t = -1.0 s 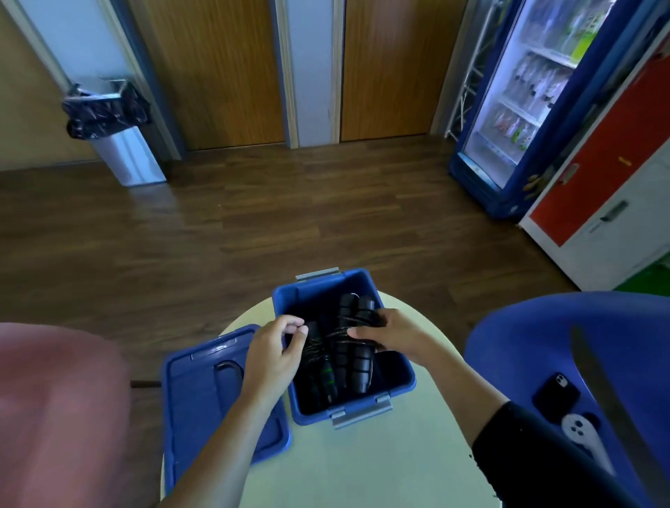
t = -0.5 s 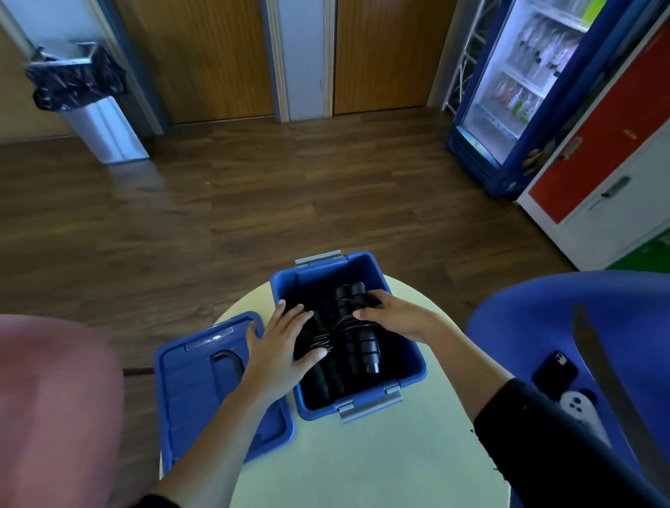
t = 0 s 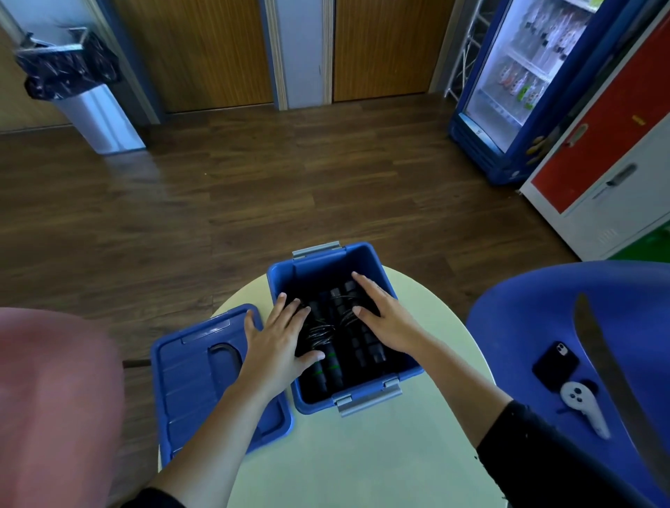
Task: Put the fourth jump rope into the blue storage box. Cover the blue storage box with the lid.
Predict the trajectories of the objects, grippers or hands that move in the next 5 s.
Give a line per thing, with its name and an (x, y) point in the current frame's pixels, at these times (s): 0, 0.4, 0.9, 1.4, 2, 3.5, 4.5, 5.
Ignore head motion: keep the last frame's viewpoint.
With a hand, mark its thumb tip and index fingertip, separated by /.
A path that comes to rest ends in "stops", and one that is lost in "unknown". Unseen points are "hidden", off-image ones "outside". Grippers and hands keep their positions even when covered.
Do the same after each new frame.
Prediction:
blue box lid with black handle: (216, 383) (216, 383) (216, 383) (216, 383) (180, 370) (345, 323) (346, 329) (347, 334)
left hand: (325, 347)/(308, 302) (323, 346)/(308, 302) (242, 354)/(231, 335) (173, 431)/(150, 418) (129, 421)/(123, 395) (294, 339)/(281, 331) (304, 244)/(301, 249) (306, 258)/(310, 250)
right hand: (354, 305)/(353, 270) (352, 343)/(347, 290) (306, 315)/(307, 285) (241, 382)/(283, 342) (205, 368)/(242, 333) (370, 305)/(401, 281) (326, 236)/(335, 248) (330, 254)/(336, 255)

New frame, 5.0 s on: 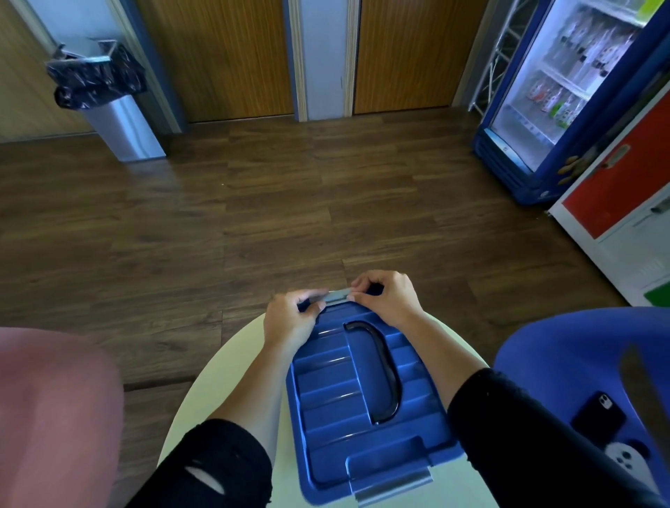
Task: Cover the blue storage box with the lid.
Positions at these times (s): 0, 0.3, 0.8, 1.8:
left hand: (323, 299)/(327, 289) (316, 305)/(309, 286) (387, 481)/(348, 417) (369, 467)/(349, 414)
right hand: (349, 294)/(356, 296) (361, 305)/(358, 291) outside/(399, 387) (408, 463)/(389, 385)

